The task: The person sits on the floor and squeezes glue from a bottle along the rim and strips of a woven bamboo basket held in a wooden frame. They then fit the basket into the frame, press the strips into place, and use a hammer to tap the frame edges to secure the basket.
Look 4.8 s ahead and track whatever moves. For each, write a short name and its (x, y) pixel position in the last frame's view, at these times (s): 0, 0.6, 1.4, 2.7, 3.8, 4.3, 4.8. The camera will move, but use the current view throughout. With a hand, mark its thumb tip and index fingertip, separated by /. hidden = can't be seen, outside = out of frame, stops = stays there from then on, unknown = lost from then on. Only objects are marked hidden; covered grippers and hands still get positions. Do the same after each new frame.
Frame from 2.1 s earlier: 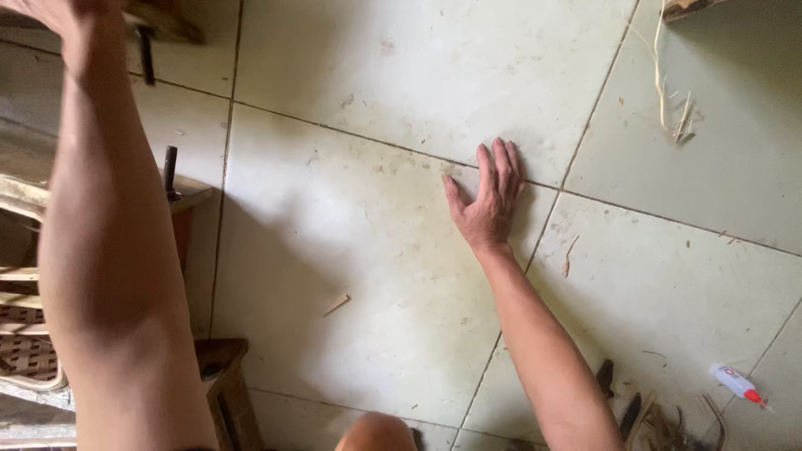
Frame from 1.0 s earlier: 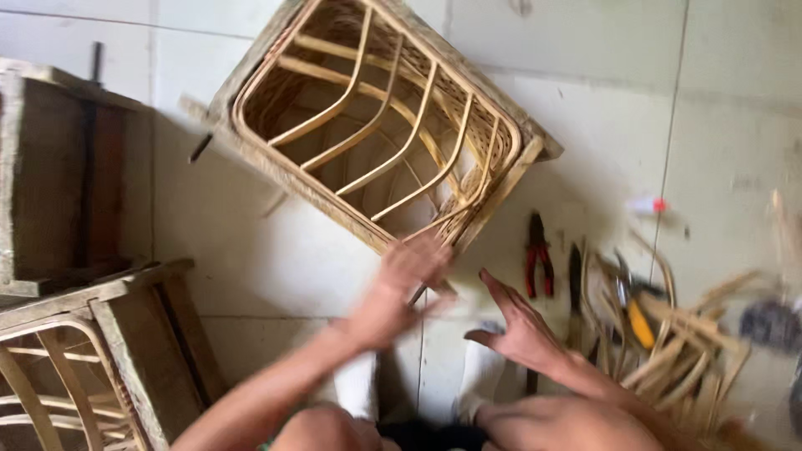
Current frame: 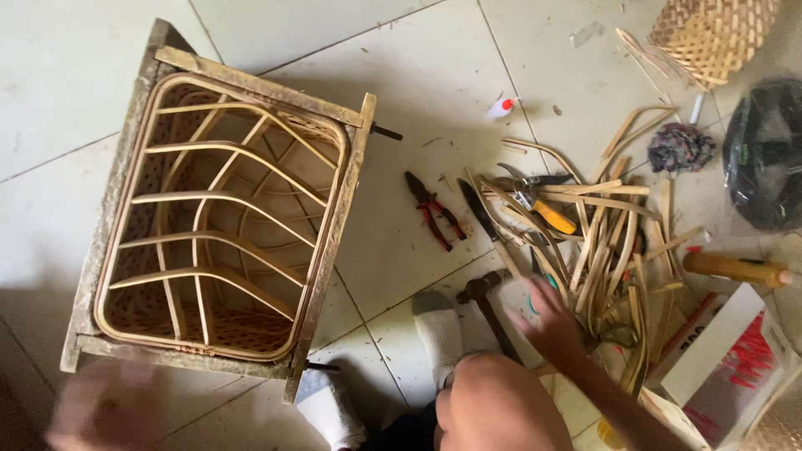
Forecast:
wooden frame with woven bamboo basket: (223, 215) (219, 232) (285, 241) (313, 193) (288, 206) (272, 232) (272, 232)
bunch of short bamboo strips: (223, 203) (223, 203) (223, 203) (227, 150) (329, 285) hidden hidden
long curved bamboo strip: (204, 213) (204, 213) (204, 213) (204, 213) (204, 213) (204, 213) (254, 214)
long curved bamboo strip: (164, 210) (164, 210) (164, 210) (164, 210) (164, 210) (270, 236) (267, 232)
left hand: (158, 352)/(117, 341) (111, 333)/(96, 373) (210, 372)/(187, 387) (284, 282)/(229, 255) (198, 227)/(196, 210) (218, 86)/(242, 130) (224, 98)/(226, 126)
right hand: (509, 319)/(524, 280) (469, 449)/(466, 400) (533, 379)/(520, 354) (243, 129)/(209, 108) (383, 262)/(383, 265) (330, 214)/(325, 188) (232, 159)/(219, 186)

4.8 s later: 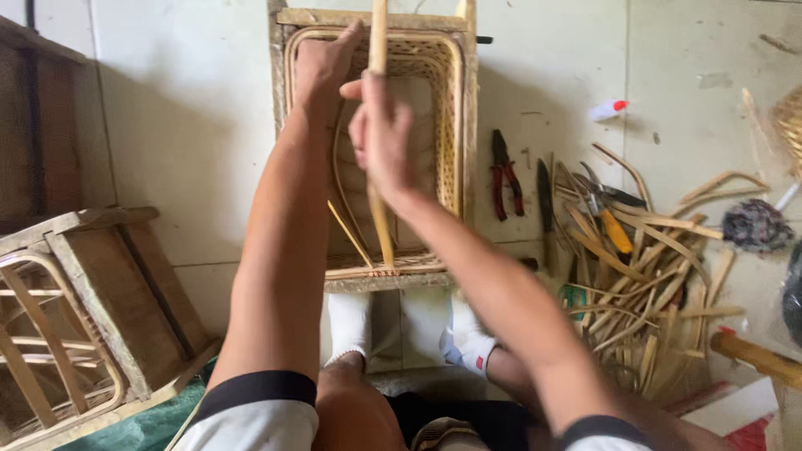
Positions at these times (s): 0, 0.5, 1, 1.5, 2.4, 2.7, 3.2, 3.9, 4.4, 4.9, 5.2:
wooden frame with woven bamboo basket: (376, 150) (376, 150) (384, 147) (392, 158) (397, 161) (396, 164) (397, 175) (402, 181) (406, 190) (406, 190) (398, 180)
long curved bamboo strip: (377, 119) (722, 272) hidden hidden hidden hidden hidden hidden hidden hidden hidden
long curved bamboo strip: (333, 163) (580, 253) hidden hidden hidden hidden hidden hidden hidden hidden hidden
bundle of bent bamboo strips: (349, 160) (349, 160) (349, 160) (361, 167) (354, 185) (359, 184) (352, 174) (359, 163) (365, 162) (350, 166) (350, 194)
left hand: (362, 19)/(346, 48) (519, 92)/(494, 67) (305, 151)/(282, 89) (314, 182)/(304, 117) (248, 151)/(271, 136) (333, 146)/(294, 107) (313, 167)/(276, 116) (304, 213)/(250, 149) (310, 220)/(243, 154) (306, 215)/(243, 152) (303, 193)/(244, 131)
right hand: (373, 65)/(343, 87) (702, 139)/(727, 121) (400, 152)/(402, 126) (379, 119)/(396, 81) (335, 135)/(341, 114) (345, 135)/(352, 81) (321, 143)/(302, 101) (335, 150)/(345, 121) (322, 194)/(330, 158) (343, 212)/(354, 140) (354, 217)/(352, 164)

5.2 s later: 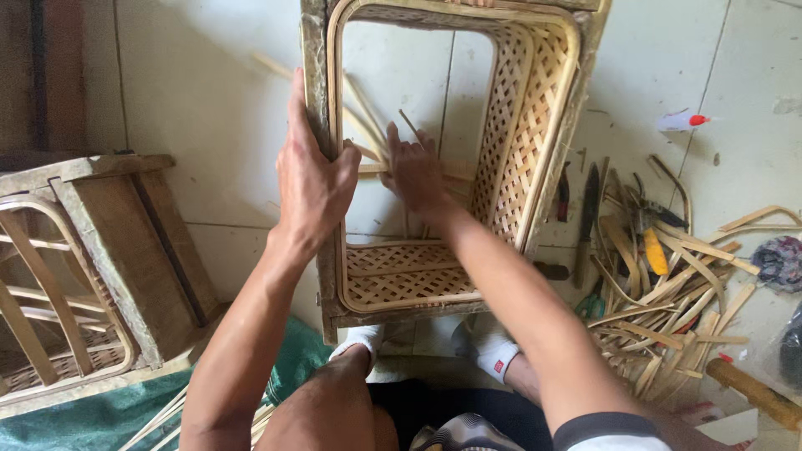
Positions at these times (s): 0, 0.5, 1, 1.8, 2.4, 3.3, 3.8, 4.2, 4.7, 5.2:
wooden frame with woven bamboo basket: (445, 150) (446, 153) (447, 152) (440, 148) (433, 124) (433, 124) (432, 122) (427, 128) stops
bundle of bent bamboo strips: (388, 157) (398, 135) (408, 126) (442, 152) (554, 223) (222, 208) (221, 191) stops
rectangular bamboo hoop strip: hidden hidden hidden hidden hidden (425, 124) (439, 123) (496, 149) (142, 225) (225, 78)
left hand: (341, 149)/(287, 67) (345, 143)/(297, 64) (347, 141)/(298, 61) (343, 132)/(299, 60) (455, 176)/(434, 112) (250, 202)/(252, 206) (327, 172)/(273, 135) (279, 171)/(280, 134) (37, 245)/(49, 221) (255, 288)/(228, 268)
right hand: (377, 179)/(386, 121) (390, 134)/(433, 86) (418, 96)/(415, 85) (408, 109)/(420, 126) (529, 234)/(520, 232) (343, 110)/(345, 116) (366, 86)/(347, 110) (559, 145)/(474, 204) (479, 149)/(491, 86) (479, 304)/(510, 260)

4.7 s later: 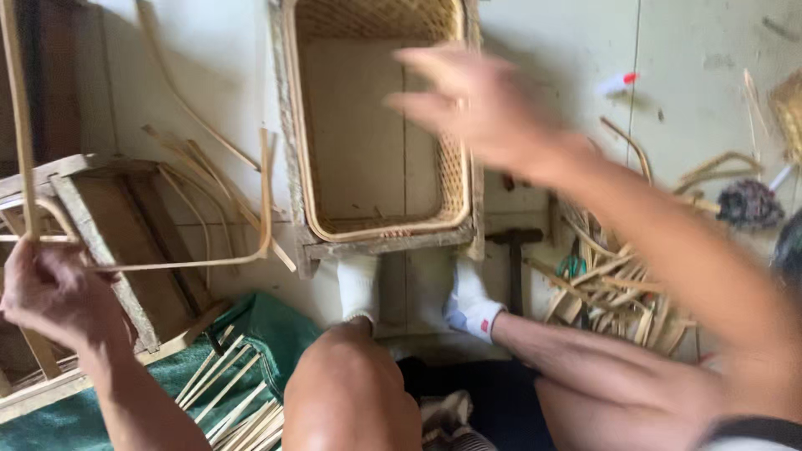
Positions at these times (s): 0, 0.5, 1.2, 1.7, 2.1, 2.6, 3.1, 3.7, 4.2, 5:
wooden frame with woven bamboo basket: (380, 110) (380, 110) (423, 81) (420, 78) (420, 78) (420, 78) (420, 78) (373, 89) (367, 79) (374, 91)
rectangular bamboo hoop strip: (138, 238) (197, 95) stops
dark metal socket wrench: hidden hidden hidden hidden (589, 217) (570, 220) (506, 203) (524, 198) (524, 198) (482, 223)
knife with dark blade and wooden handle: (545, 190) (545, 190) (545, 190) (545, 190) (545, 190) (545, 190) (545, 190) (530, 201) (617, 254) (660, 205)
left hand: (45, 250)/(55, 229) (243, 278)/(216, 260) (358, 207)/(343, 173) (313, 256)/(295, 229) (263, 283)/(244, 254) (318, 261)/(295, 217) (309, 246)/(282, 208) (319, 229)/(307, 225) (314, 207)/(299, 209) (305, 223)/(294, 223)
right hand: (404, 105)/(406, 55) (457, 278)/(480, 233) (481, 212)/(500, 195) (583, 226)/(585, 222) (564, 219)/(578, 214) (559, 235)/(558, 219) (500, 219)/(492, 211) (523, 246)/(532, 243) (574, 264)/(597, 249) (462, 248)/(475, 249)

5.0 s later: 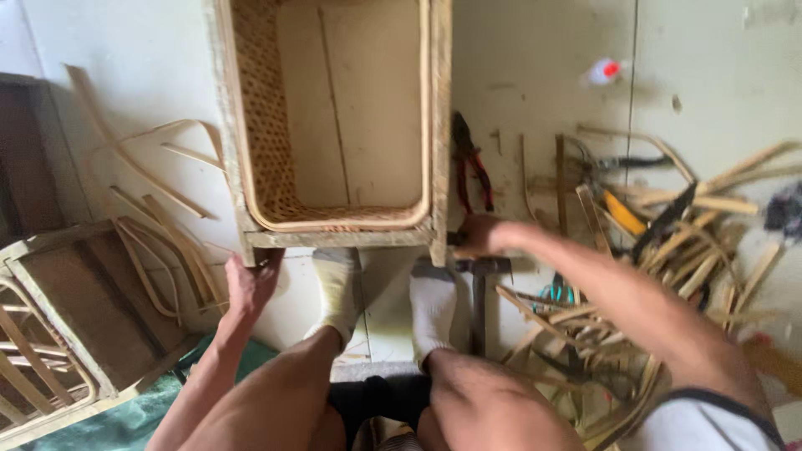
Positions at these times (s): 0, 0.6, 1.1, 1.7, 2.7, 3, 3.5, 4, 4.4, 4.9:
wooden frame with woven bamboo basket: (332, 100) (357, 87) (363, 76) (358, 84) (337, 88) (337, 96) (338, 148) (331, 171) (335, 172) (365, 158)
dark metal socket wrench: (461, 238) (472, 229) (474, 226) (478, 225) (472, 237) (551, 77) outside outside outside outside
left hand: (279, 244)/(272, 242) (289, 235)/(285, 238) (294, 227)/(286, 233) (293, 224)/(284, 231) (290, 244)/(284, 237) (214, 196)/(218, 177) outside outside outside outside
right hand: (452, 258)/(469, 257) (457, 240)/(476, 243) (470, 233)/(468, 215) (474, 239)/(499, 236) (502, 237)/(491, 227) (545, 106)/(548, 81) outside (493, 6)/outside (470, 36)/(490, 36) outside

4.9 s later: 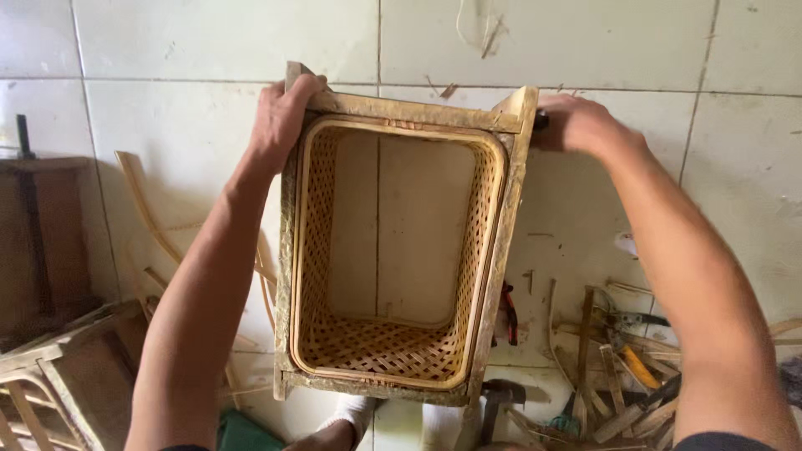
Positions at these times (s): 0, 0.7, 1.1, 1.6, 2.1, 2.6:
wooden frame with woven bamboo basket: (396, 248) (384, 232) (381, 231) (378, 229) (380, 231) (382, 234)
dark metal socket wrench: (544, 120) (538, 108) (581, 181) (585, 201) stops
left hand: (313, 76)/(324, 92) (323, 58)/(330, 51) (318, 52)/(321, 67) (325, 50)/(332, 63) (329, 56)/(339, 77) (332, 56)/(337, 81)
right hand: (509, 123)/(525, 129) (558, 102)/(548, 96) (562, 163)/(589, 136) (564, 84)/(541, 77) (547, 84)/(523, 64) (546, 86)/(529, 71)

